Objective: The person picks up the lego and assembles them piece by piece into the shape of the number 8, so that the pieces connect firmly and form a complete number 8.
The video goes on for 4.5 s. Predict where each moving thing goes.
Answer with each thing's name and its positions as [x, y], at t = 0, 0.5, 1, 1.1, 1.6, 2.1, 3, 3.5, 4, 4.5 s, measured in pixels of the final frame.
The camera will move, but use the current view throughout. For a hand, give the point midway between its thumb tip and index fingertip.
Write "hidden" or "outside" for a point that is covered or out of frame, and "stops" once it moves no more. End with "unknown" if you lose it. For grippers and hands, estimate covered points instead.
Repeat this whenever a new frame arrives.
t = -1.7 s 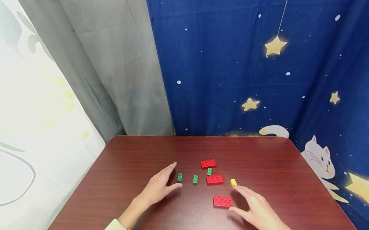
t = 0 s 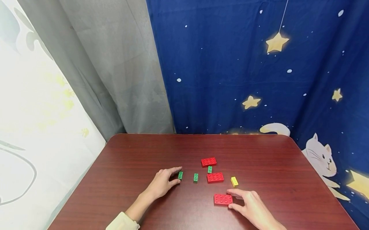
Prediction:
red 2x4 lego brick: [223, 199] [223, 199] [222, 199] [221, 200] [218, 199] [213, 197] [209, 196] stops
small green lego brick: [180, 175] [180, 175] [181, 176] [181, 176] [182, 176] [183, 176] [194, 181] [199, 187] [201, 190] [202, 192]
left hand: [178, 175] [178, 175] [178, 175] [178, 175] [179, 176] [181, 176] [192, 180] [197, 187] [200, 191] [200, 193]
right hand: [225, 201] [225, 201] [224, 200] [223, 201] [219, 199] [214, 198] [209, 197] stops

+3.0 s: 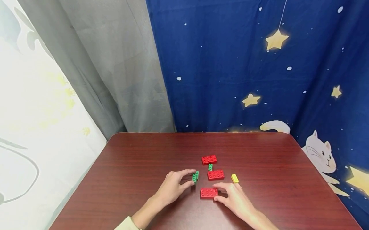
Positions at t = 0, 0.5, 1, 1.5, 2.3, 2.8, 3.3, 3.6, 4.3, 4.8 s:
small green lego brick: [194, 178] [199, 184] [202, 188] stops
left hand: [192, 178] [198, 184] [200, 189] [201, 191] stops

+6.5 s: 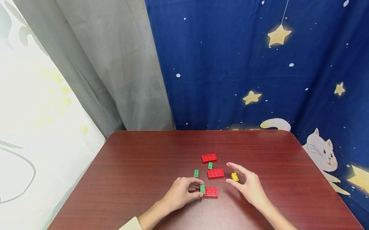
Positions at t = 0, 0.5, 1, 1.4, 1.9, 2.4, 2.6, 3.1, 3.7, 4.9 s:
small yellow lego brick: [235, 177] [235, 177] [235, 177] [235, 177] [235, 177] [234, 176] [234, 176] [232, 178] [229, 179] [219, 183]
right hand: [224, 173] [227, 173] [229, 175] [229, 175] [229, 176] [229, 176] [229, 176] [227, 177] [224, 179] [214, 183]

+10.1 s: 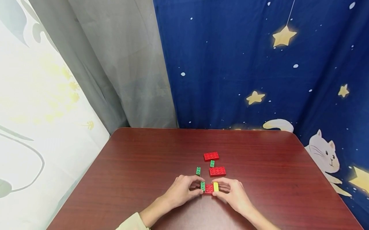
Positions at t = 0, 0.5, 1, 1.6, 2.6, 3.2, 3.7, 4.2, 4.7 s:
right hand: [209, 188] [208, 189] [213, 183] [221, 171] stops

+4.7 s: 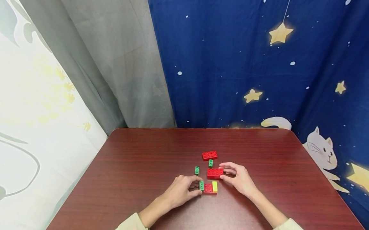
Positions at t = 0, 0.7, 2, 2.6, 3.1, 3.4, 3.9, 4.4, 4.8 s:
red 2x4 lego brick: [215, 173] [214, 174] [212, 174] [211, 175] [210, 179] [209, 180] [208, 182] stops
right hand: [217, 172] [215, 172] [213, 172] [213, 174] [213, 177] [213, 178] [212, 181] stops

